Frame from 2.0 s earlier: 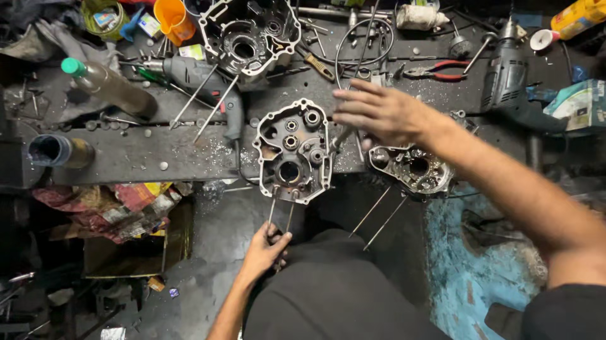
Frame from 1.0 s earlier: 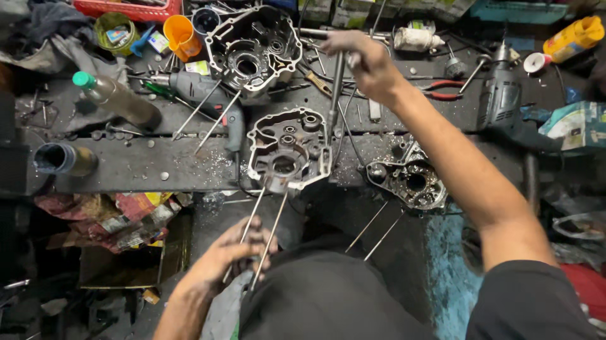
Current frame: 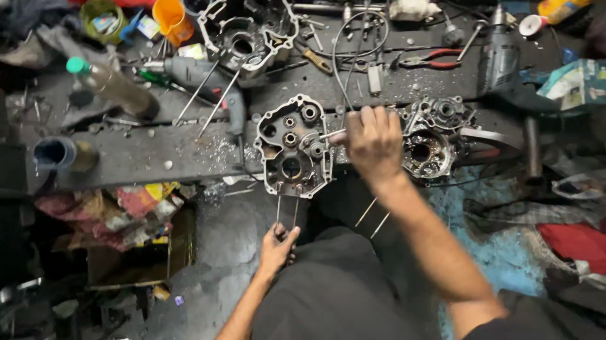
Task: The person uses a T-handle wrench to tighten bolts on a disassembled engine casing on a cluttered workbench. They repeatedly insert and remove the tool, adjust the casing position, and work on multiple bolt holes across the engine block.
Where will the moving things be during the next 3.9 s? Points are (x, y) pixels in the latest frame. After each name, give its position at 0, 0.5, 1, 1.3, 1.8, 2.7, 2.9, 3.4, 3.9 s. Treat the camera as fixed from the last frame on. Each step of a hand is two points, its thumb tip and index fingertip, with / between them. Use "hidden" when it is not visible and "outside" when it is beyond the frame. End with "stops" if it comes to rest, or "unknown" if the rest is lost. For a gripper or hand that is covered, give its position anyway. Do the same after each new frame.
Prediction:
engine casing half with bearings and two long studs: (294, 149) (293, 145) (297, 135) (294, 136) (292, 141) (292, 140) (292, 136) (286, 142) (285, 140)
metal T-handle wrench: (339, 135) (327, 127) (345, 102) (337, 85) (341, 132) (318, 106) (344, 85) (331, 127) (309, 106)
left hand: (297, 229)/(280, 235) (294, 221)/(280, 221) (300, 208)/(284, 213) (301, 210)/(285, 213) (295, 213)/(283, 214) (300, 209)/(284, 212) (301, 205)/(286, 208) (293, 212)/(279, 214) (291, 210)/(275, 211)
right hand: (330, 129)/(355, 125) (344, 140)/(317, 135) (341, 114)/(338, 106) (328, 95)/(325, 67) (337, 130)/(330, 117) (327, 123)/(314, 117) (332, 90)/(330, 70) (334, 125)/(324, 111) (305, 113)/(310, 98)

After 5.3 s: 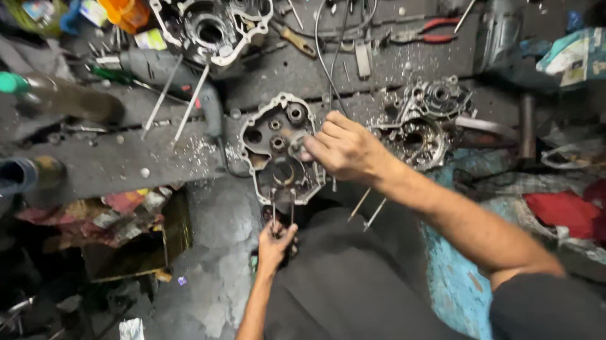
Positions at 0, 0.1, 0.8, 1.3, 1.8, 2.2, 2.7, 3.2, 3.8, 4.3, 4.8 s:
engine casing half with bearings and two long studs: (282, 153) (281, 151) (282, 146) (280, 143) (272, 143) (269, 146) (278, 148) (298, 162) (329, 158) (329, 163) (333, 166)
metal T-handle wrench: (331, 165) (330, 162) (316, 139) (309, 130) (305, 114) (307, 146) (319, 151) (361, 166) (365, 194) (370, 198) (393, 207)
left hand: (296, 227)/(279, 231) (295, 227)/(278, 231) (295, 223)/(278, 229) (290, 218)/(271, 222) (285, 213)/(268, 223) (275, 221)/(265, 221) (288, 225)/(276, 228) (266, 265)/(259, 245) (237, 283)/(243, 249) (234, 291)/(237, 259) (215, 306)/(216, 284)
right hand: (304, 148)/(316, 140) (303, 154)/(305, 137) (307, 139)/(329, 124) (311, 156)/(319, 143) (306, 111)/(320, 103) (320, 167)/(303, 139) (319, 146)/(340, 140) (375, 170)/(369, 159) (361, 201)/(358, 180) (365, 208)/(363, 181) (379, 204)/(378, 179)

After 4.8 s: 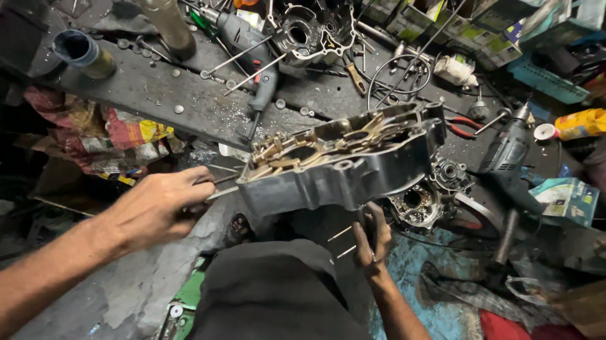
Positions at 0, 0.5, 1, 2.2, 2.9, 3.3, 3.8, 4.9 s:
engine casing half with bearings and two long studs: (341, 162) (323, 150) (304, 150) (295, 139) (297, 138) (294, 138) (294, 132) (294, 130)
metal T-handle wrench: (367, 229) (338, 210) (365, 207) (334, 129) (335, 123) (334, 121) (336, 108) (336, 115)
left hand: (192, 218)/(206, 197) (172, 213)/(186, 190) (232, 231)/(237, 221) (277, 201)/(260, 202) (277, 196)/(262, 196) (281, 183)/(248, 166) (285, 184)/(250, 144) (291, 181)/(244, 137)
right hand: (357, 222)/(365, 201) (336, 227)/(341, 201) (378, 231)/(378, 210) (341, 149)/(316, 134) (343, 140)/(321, 106) (339, 137)/(313, 103) (339, 124)/(316, 96) (335, 127)/(316, 109)

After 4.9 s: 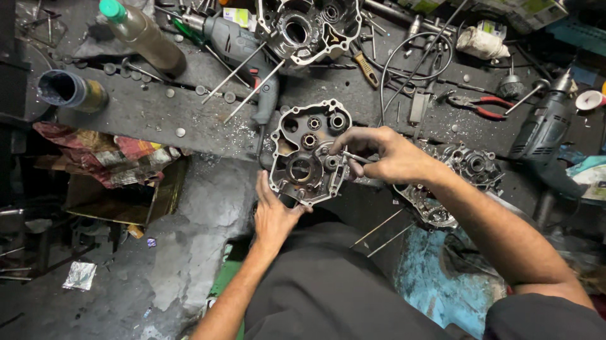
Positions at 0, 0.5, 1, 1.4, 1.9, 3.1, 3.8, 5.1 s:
metal T-handle wrench: (356, 158) (355, 156) (353, 155) (354, 157) (361, 161) (353, 157) (352, 152) (367, 176)
left hand: (312, 206)/(259, 171) (319, 206)/(279, 155) (315, 201)/(275, 150) (300, 210)/(264, 185) (293, 213)/(276, 214) (294, 214)/(275, 221) stops
right hand: (355, 170)/(333, 154) (357, 169)/(333, 155) (349, 166)/(332, 155) (358, 169)/(334, 155) (374, 181)/(372, 171) (380, 186)/(363, 157) (356, 154)/(366, 140) (370, 191)/(367, 157)

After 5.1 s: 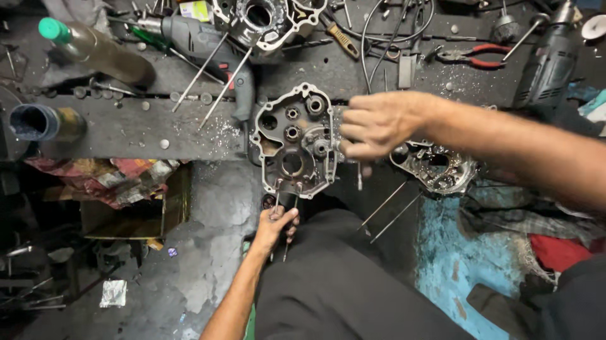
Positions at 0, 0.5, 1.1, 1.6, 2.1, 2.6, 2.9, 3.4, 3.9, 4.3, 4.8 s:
engine casing half with bearings and two long studs: (295, 144) (296, 139) (302, 144) (306, 148) (308, 147) (303, 146) (301, 146) (296, 144) stops
metal T-handle wrench: (358, 161) (330, 151) (347, 144) (352, 155) (350, 150) (361, 137) (338, 149) (328, 156) (354, 165) (370, 152) (368, 157)
left hand: (295, 210)/(277, 219) (292, 208)/(275, 216) (293, 207)/(273, 216) (296, 214)/(275, 221) (299, 214)/(282, 224) (295, 213)/(276, 221) (298, 218)/(280, 207) (289, 220)/(277, 205) (296, 219)/(283, 206) stops
right hand: (364, 175)/(355, 140) (336, 158)/(341, 142) (348, 157)/(344, 152) (360, 170)/(351, 168) (355, 168)/(361, 152) (349, 144)/(347, 125) (325, 138)/(350, 111) (320, 154)/(336, 157) (312, 168)/(327, 167) (329, 182)/(344, 179) (349, 165)/(389, 125)

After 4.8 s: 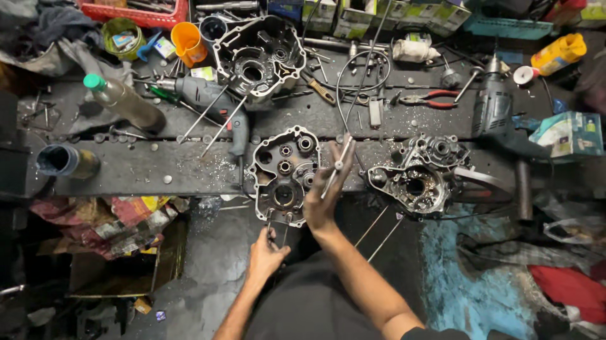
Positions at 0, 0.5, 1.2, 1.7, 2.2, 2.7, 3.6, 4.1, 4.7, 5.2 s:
metal T-handle wrench: (338, 166) (338, 166) (333, 174) (331, 170) (335, 167) (333, 157) (334, 167) (323, 166) (329, 166) (329, 161)
right hand: (322, 173)/(353, 141) (340, 168)/(351, 135) (334, 160)/(337, 184) (314, 181)/(337, 157) (337, 170)/(347, 142) (346, 158)/(337, 135) (318, 174)/(352, 147) (334, 145)/(314, 164) (316, 174)/(345, 150) (343, 156)/(317, 141)

